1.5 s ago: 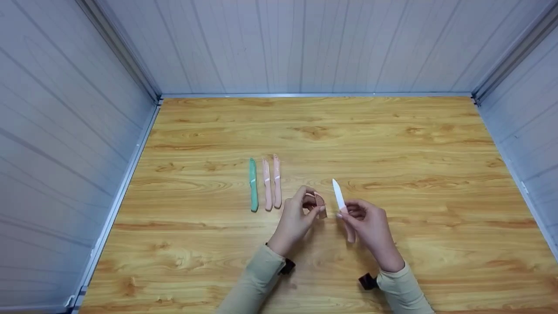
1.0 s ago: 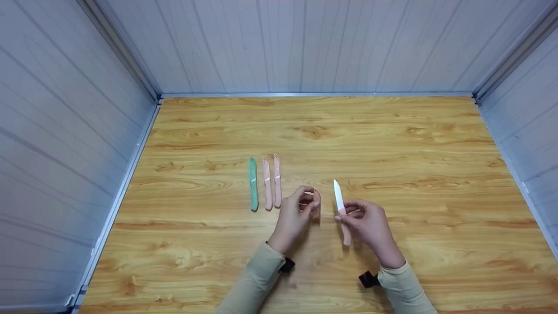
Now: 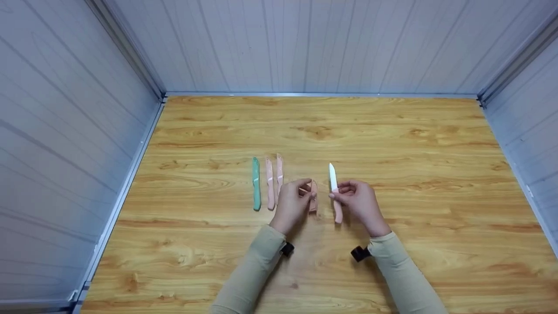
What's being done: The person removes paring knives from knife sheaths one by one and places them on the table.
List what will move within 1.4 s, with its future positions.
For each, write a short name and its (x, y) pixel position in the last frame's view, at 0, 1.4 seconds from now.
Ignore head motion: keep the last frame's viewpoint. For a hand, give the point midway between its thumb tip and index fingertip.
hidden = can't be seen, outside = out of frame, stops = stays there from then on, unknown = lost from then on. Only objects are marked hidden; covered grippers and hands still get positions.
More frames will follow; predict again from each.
pink paring knife with white blade: (336, 193) (322, 186)
pink knife sheath: (313, 195) (307, 185)
right hand: (331, 189) (316, 182)

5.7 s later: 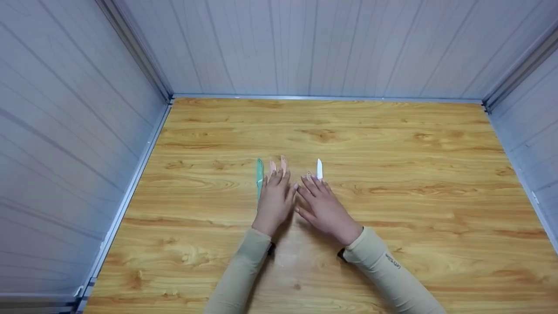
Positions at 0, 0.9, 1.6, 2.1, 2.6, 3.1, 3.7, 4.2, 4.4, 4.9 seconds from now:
left hand: (290, 176) (282, 167) stops
right hand: (294, 196) (283, 203) unknown

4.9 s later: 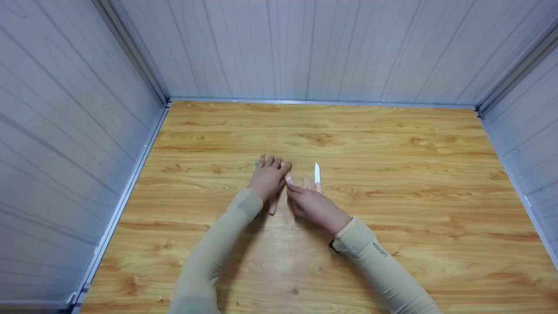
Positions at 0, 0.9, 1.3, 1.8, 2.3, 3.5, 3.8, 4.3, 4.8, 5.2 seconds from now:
pink paring knife with white blade: (289, 181) (296, 180) (304, 180) (315, 179) (320, 181) (333, 191) (335, 193) (337, 195) stops
pink knife sheath: (286, 174) (292, 176) (299, 176) (309, 177) (313, 181) (325, 191) (328, 194) (329, 196) (331, 197) (333, 200)
left hand: (287, 169) (286, 167) (290, 169) (304, 169) (306, 169) (320, 187) (322, 190) (324, 192) (328, 193) (331, 195)
right hand: (286, 195) (293, 195) (306, 191) (321, 190) (325, 189) (338, 190) (340, 192) (342, 195) stops

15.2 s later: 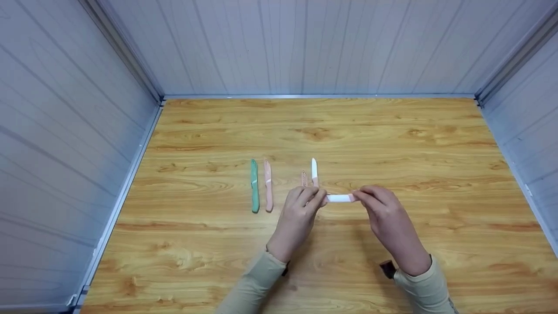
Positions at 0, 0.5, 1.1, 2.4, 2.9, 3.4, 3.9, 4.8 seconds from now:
pink knife sheath: (323, 200) (316, 197) (315, 197) (320, 200) (320, 203) (323, 200) (321, 200) (330, 186)
left hand: (323, 195) (314, 192) (312, 192) (322, 199) (324, 202) (320, 192) (319, 192) (327, 179)
right hand: (355, 196) (362, 194) (362, 194) (353, 200) (351, 200) (351, 200) (350, 201) (342, 190)

